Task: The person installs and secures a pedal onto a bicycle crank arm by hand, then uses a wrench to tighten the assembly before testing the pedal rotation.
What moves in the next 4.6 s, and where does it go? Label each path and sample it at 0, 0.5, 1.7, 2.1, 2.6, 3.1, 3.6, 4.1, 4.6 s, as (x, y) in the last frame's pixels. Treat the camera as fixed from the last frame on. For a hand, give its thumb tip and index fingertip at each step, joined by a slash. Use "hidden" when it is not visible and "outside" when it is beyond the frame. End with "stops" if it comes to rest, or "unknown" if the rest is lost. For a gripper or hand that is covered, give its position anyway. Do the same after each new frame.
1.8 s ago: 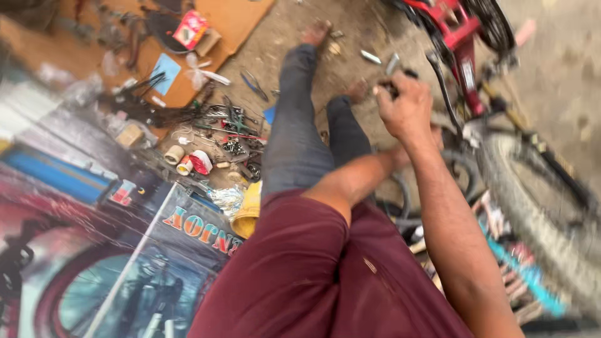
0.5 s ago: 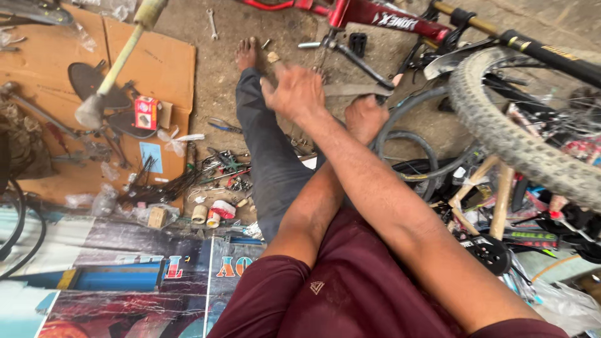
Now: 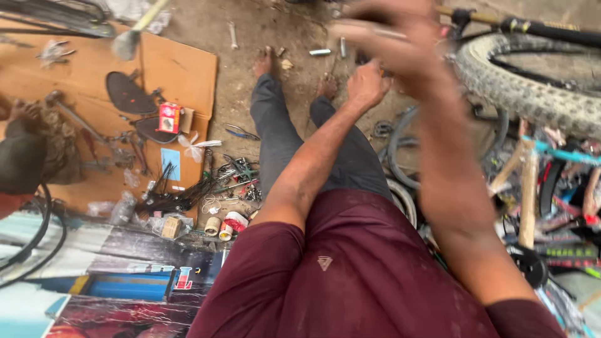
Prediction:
large flat open-end wrench: hidden hidden hidden (292, 177) (158, 175) (144, 215) hidden hidden hidden
black pedal with orange reflector on crank arm: hidden (368, 58) (334, 75) (326, 71) (316, 66) stops
left hand: (390, 77)/(380, 65) (375, 77)/(359, 62) (345, 105)/(321, 89) (310, 193)/(297, 163) (173, 185)/(174, 178) (154, 216)/(153, 216) (121, 148)/(124, 150) unknown
right hand: (350, 37)/(347, 32) (477, 151)/(475, 151) (435, 156)/(431, 156) (263, 183)/(260, 186) (152, 170)/(149, 165) (203, 89)/(207, 90) (230, 47)/(235, 38) (238, 28)/(235, 8) (223, 43)/(224, 45)

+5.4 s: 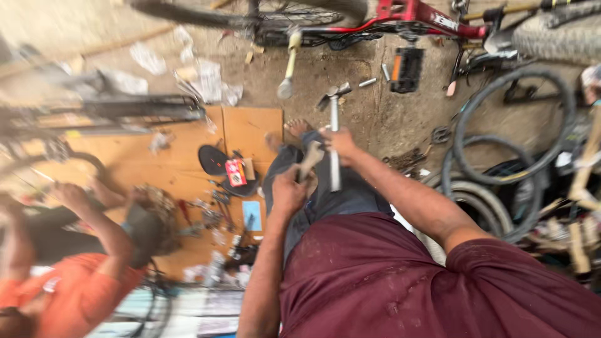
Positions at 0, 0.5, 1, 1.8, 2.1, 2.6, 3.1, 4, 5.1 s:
large flat open-end wrench: (308, 161) (346, 80) (399, 55) (388, 61) (383, 57) (380, 57) (380, 55) (369, 52) (404, 29)
claw hammer with silver handle: (334, 133) (425, 155) (467, 101) (559, 91) (427, 85) (462, 100) (549, 109) (416, 77) (416, 67)
black pedal with orange reflector on crank arm: (406, 69) (406, 69) (413, 75) (401, 75) (392, 74) (390, 71) (388, 72) (376, 71) (449, 77)
left hand: (309, 172)/(300, 170) (367, 94)/(358, 95) (419, 66)/(406, 71) (412, 67)/(395, 68) (404, 67)/(388, 71) (401, 67)/(384, 70) (402, 63)/(386, 64) (391, 61)/(372, 64) (405, 37)/(399, 32)
right hand: (321, 129)/(325, 133) (410, 165)/(422, 164) (462, 107)/(463, 104) (561, 82)/(546, 70) (435, 82)/(425, 85) (487, 88)/(481, 84) (541, 91)/(536, 83) (402, 78)/(401, 82) (460, 74)/(463, 75)

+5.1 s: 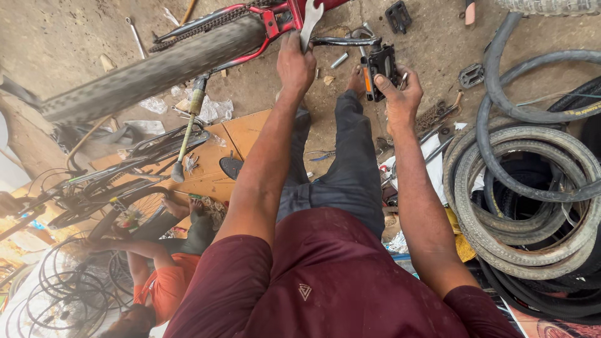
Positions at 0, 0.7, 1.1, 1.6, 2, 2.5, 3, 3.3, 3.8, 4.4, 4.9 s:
large flat open-end wrench: (306, 33) (315, 49) (304, 45) (305, 47) (312, 36) (231, 45) (138, 55) (164, 68) (139, 60) (101, 68) (114, 62)
small silver spanner: hidden (407, 83) (404, 83) (348, 72) (337, 44) (333, 39) (308, 56) (332, 50) (330, 41) (317, 54) (329, 46)
black pedal with orange reflector on crank arm: (379, 72) (385, 69) (386, 67) (391, 61) stops
left hand: (311, 42)/(303, 39) (308, 53)/(306, 45) (308, 50)/(302, 41) (308, 44)/(309, 29) (307, 46)/(309, 30) (141, 54)/(138, 63) (142, 56)/(132, 53) (177, 45)/(160, 31) (141, 63)/(133, 60) (105, 68)/(100, 74) (118, 65)/(111, 66)
right hand: (377, 77)/(395, 65) (378, 82)/(402, 67) (382, 89)/(405, 68) (349, 67)/(348, 67) (342, 44)/(348, 33) (340, 36)/(343, 27) (300, 66)/(297, 73) (335, 61)/(338, 60) (334, 42)/(340, 35) (313, 51)/(310, 49) (329, 50)/(334, 56)

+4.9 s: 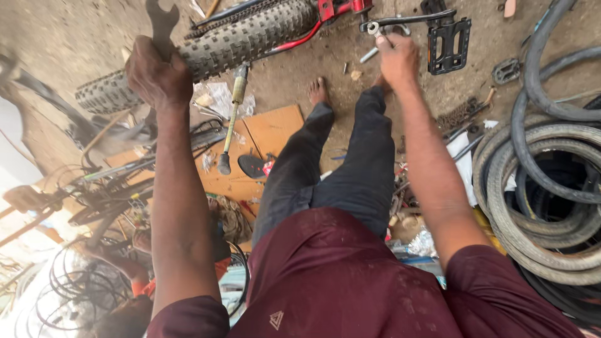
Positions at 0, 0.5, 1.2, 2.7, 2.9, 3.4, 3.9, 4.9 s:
large flat open-end wrench: (161, 47) (156, 47) (137, 58) (146, 53) (132, 48) (119, 67) (114, 74) outside
small silver spanner: (380, 36) (367, 36) (363, 73) hidden hidden hidden hidden hidden
claw hammer with silver handle: (400, 26) (400, 26) (400, 26) (296, 130) (186, 121) (121, 139) (60, 138) outside
rear bicycle wheel with fat knobby tyre: (197, 54) (198, 56) (202, 57) (188, 58) (183, 65) (196, 65) stops
left hand: (164, 51)/(159, 51) (158, 48)/(158, 57) (149, 62)/(150, 59) (157, 65)/(149, 65) (148, 60)/(132, 64) (128, 82)/(110, 77) (124, 88)/(113, 78) outside
right hand: (381, 39)/(383, 46) (365, 42)/(361, 46) (364, 77)/(364, 75) (333, 134)/(334, 137) (255, 112)/(259, 119) (207, 131)/(212, 113) (175, 134)/(190, 125) (91, 94)/(105, 94)

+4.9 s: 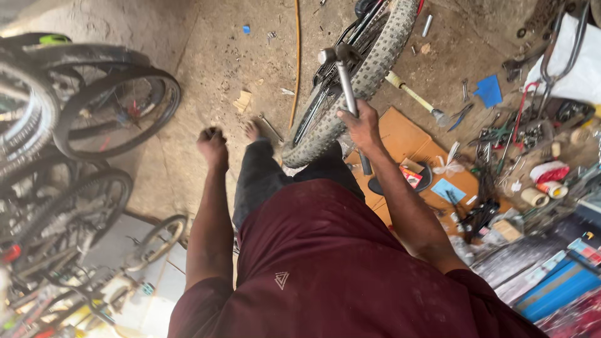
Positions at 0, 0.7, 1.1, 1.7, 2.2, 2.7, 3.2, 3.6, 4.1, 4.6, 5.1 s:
large flat open-end wrench: (210, 135) (156, 110) (174, 61) outside outside outside outside outside outside outside hidden
claw hammer with silver handle: (349, 99) (375, 91) (375, 89) (368, 77) (343, 31) (360, 24) (351, 21) outside outside outside hidden
left hand: (220, 130)/(220, 130) (164, 115)/(164, 117) (185, 75)/(185, 75) outside outside outside outside outside outside outside unknown
right hand: (339, 113)/(345, 109) (357, 93)/(367, 94) (357, 96)/(368, 96) (346, 95)/(352, 102) (311, 44)/(318, 61) (328, 32)/(328, 49) (317, 41)/(321, 51) (326, 21)/(331, 34) outside outside unknown

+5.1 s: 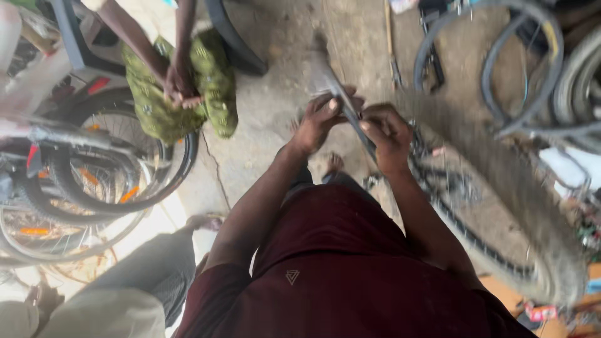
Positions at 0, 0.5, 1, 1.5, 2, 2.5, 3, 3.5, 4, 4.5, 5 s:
claw hammer with silver handle: (346, 103) outside outside outside outside outside outside outside outside outside (266, 120)
heavy hammer with wooden handle: hidden hidden hidden outside outside outside outside outside outside outside (474, 118)
left hand: (332, 104)/(344, 96) outside outside outside outside outside outside outside outside outside (458, 123)/(451, 127)
right hand: (364, 129)/(366, 117) outside outside outside outside outside outside outside outside outside (269, 104)/(267, 110)

